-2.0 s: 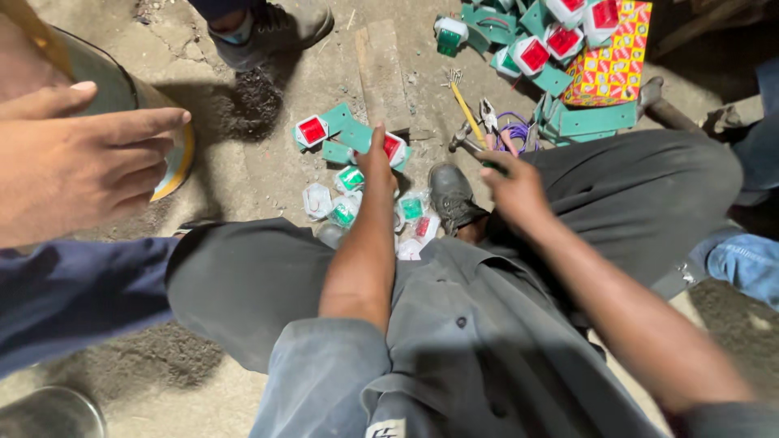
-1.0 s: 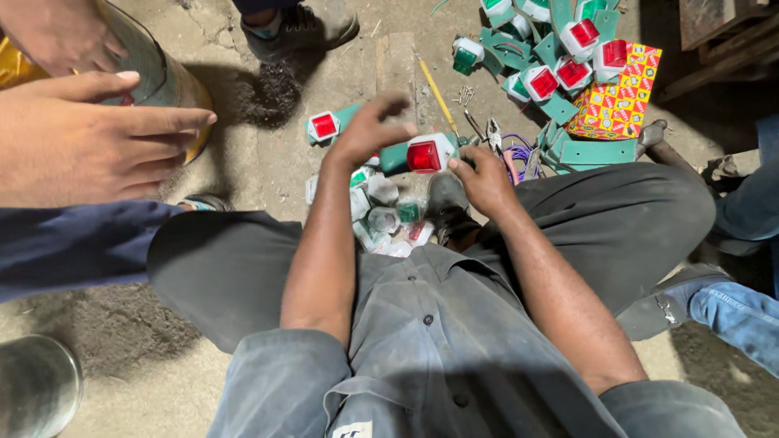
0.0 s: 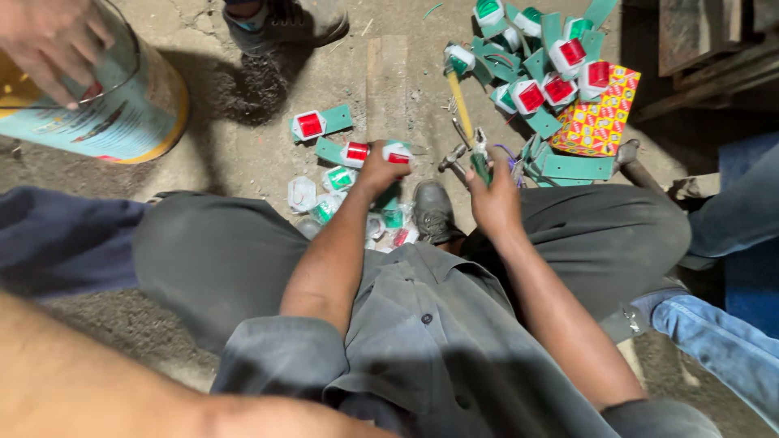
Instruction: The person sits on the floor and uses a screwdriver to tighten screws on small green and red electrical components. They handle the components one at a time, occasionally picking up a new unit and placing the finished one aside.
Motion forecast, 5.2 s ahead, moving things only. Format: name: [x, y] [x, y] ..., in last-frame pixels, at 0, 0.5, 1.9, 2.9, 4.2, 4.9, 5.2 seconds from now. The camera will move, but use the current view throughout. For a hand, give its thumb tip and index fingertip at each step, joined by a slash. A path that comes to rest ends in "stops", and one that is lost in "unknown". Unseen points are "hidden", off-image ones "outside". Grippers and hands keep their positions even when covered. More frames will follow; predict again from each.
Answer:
red and white marker light on green bracket: [396, 158] [386, 153] [381, 148] [385, 152] [383, 147] [388, 152] [386, 161]
yellow-shaft screwdriver with green handle: [466, 125] [442, 196] [431, 193] [440, 174] [441, 178] [442, 178] [446, 183]
left hand: [412, 168]/[398, 145] [397, 162]/[376, 140] [393, 158]/[380, 134] [397, 164]/[384, 129] [399, 156]/[398, 149] [403, 151]/[401, 149] [401, 156]/[394, 145]
right hand: [472, 174]/[485, 151] [459, 231]/[465, 207] [451, 228]/[455, 204] [468, 200]/[465, 181] [466, 199]/[458, 189] [470, 211]/[463, 197] [469, 199]/[463, 188]

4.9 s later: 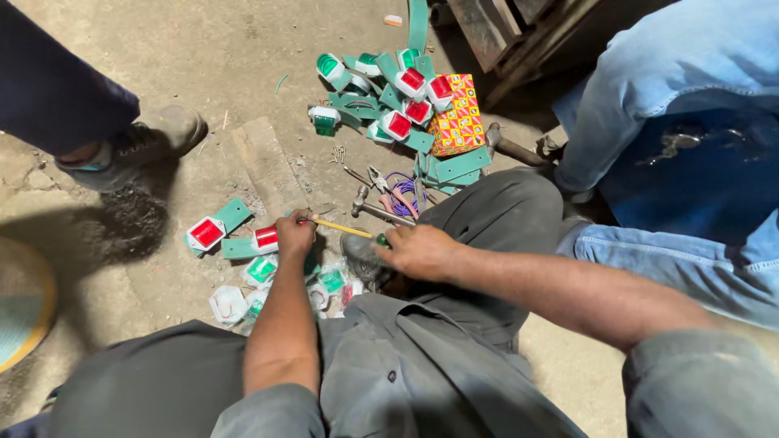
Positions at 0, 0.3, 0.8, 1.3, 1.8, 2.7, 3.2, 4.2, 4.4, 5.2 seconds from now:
red and white marker light on green bracket: [303, 227] [306, 236] [296, 225] [298, 227] [300, 223] [262, 200] [103, 160] [120, 168] [121, 172] [111, 178]
yellow-shaft screwdriver with green handle: [359, 234] [365, 236] [360, 234] [358, 233] [360, 232] [328, 216] [253, 224] [275, 228] [269, 235] [256, 233]
left hand: [317, 220]/[314, 219] [317, 225]/[307, 218] [316, 227]/[312, 221] [314, 228]/[310, 220] [315, 225]/[310, 220] [280, 198]/[274, 192] [158, 168]/[139, 155] [170, 178]/[154, 171] [160, 192]/[154, 175] [162, 186]/[143, 174]
right hand: [397, 250]/[385, 241] [391, 240]/[382, 233] [391, 242]/[380, 231] [391, 237]/[378, 231] [390, 240]/[381, 231] [393, 387]/[364, 362] outside outside [556, 104]/[530, 100] unknown

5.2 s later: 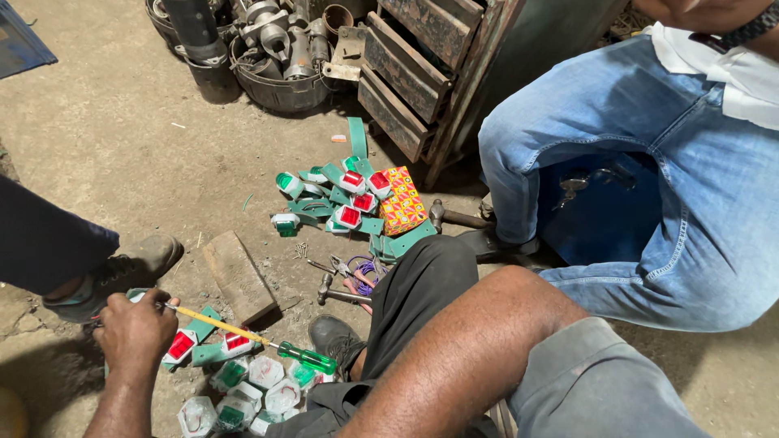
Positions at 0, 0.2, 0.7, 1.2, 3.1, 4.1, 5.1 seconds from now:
red and white marker light on green bracket: [135, 301] [136, 300] [132, 294] [138, 289] [203, 298] [283, 317] [286, 323]
yellow-shaft screwdriver with green handle: [252, 336] [254, 336] [250, 331] [255, 328] [313, 324] [325, 330] [327, 335]
folded banknotes: hidden hidden [354, 303] [566, 157] hidden hidden hidden
left hand: [174, 302]/[161, 294] [175, 303]/[163, 296] [171, 293]/[160, 289] [176, 290]/[163, 285] [228, 302]/[223, 297] [297, 322]/[275, 313] [299, 328]/[280, 316]

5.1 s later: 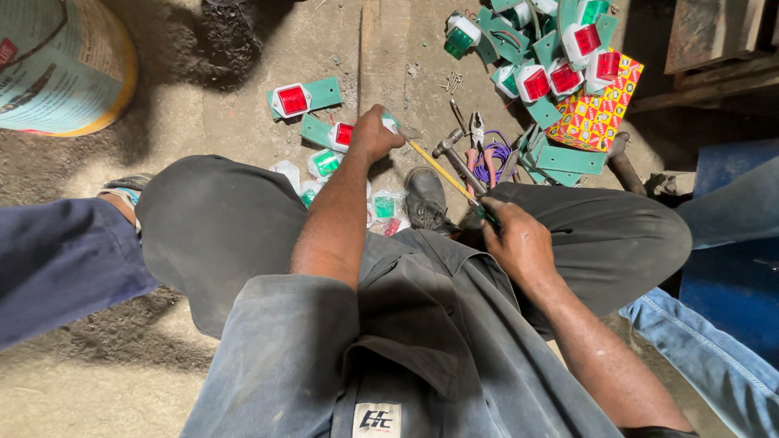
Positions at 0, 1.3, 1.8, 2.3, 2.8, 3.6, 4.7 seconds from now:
red and white marker light on green bracket: [389, 125] [390, 131] [395, 113] [392, 117] [396, 119] [397, 121] [402, 110]
yellow-shaft screwdriver with green handle: [454, 184] [455, 191] [457, 175] [456, 164] [460, 168] [461, 172] [458, 161]
left hand: [401, 140]/[385, 113] [390, 151]/[390, 119] [406, 133]/[390, 99] [389, 124]/[385, 101] [389, 122]/[390, 104] [392, 123]/[392, 104] [398, 116]/[397, 95]
right hand: [485, 224]/[486, 199] [487, 214]/[474, 202] [482, 214]/[480, 189] [497, 213]/[480, 182] [487, 202]/[482, 182] [487, 197]/[481, 176] [487, 187]/[475, 176]

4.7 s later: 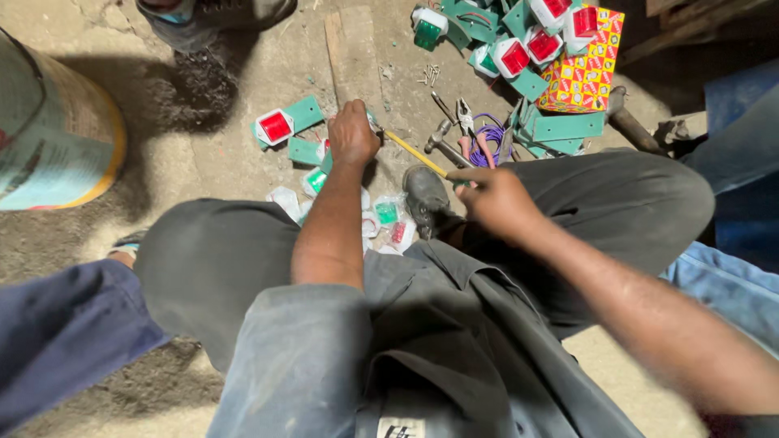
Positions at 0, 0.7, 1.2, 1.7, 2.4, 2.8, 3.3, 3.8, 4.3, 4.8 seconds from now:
yellow-shaft screwdriver with green handle: [432, 167] [450, 176] [448, 168] [440, 170] [433, 175] [438, 168] [436, 168] [437, 164] [438, 158] [438, 168]
right hand: [466, 187]/[453, 177] [473, 201]/[462, 189] [480, 194]/[469, 176] [464, 197]/[456, 179] [463, 194]/[458, 169] [467, 206]/[454, 188] [471, 198]/[461, 174] [461, 196]/[454, 175] [470, 188]/[461, 169] [465, 190]/[460, 173]

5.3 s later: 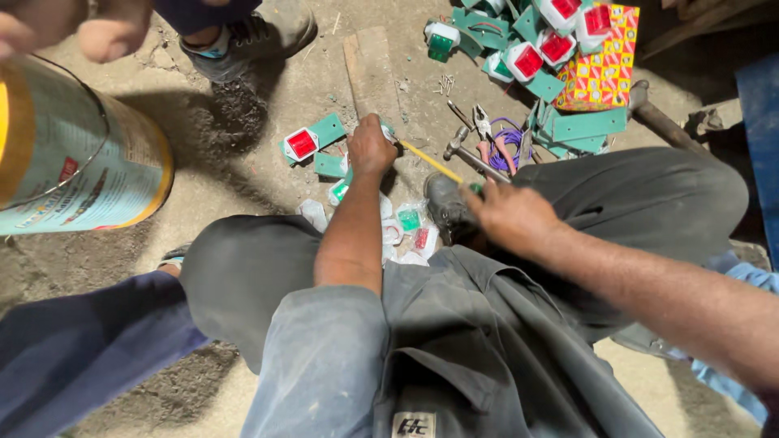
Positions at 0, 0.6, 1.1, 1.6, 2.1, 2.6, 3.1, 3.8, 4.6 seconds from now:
yellow-shaft screwdriver with green handle: [450, 175] [453, 174] [452, 169] [454, 167] [453, 163] [458, 167] [458, 177] [453, 173] [595, 126]
left hand: [387, 140]/[377, 123] [387, 141]/[380, 125] [387, 138]/[378, 122] [390, 142]/[374, 123] [386, 140]/[375, 121] [384, 141]/[379, 122] [386, 143]/[378, 126] [384, 143]/[374, 124] [401, 122]/[379, 107]
right hand: [479, 198]/[472, 176] [482, 198]/[474, 179] [478, 200]/[472, 175] [485, 195]/[475, 163] [483, 181]/[478, 153] [482, 176]/[472, 167] [482, 189]/[476, 177] [475, 187]/[470, 174] [634, 204]/[645, 170]

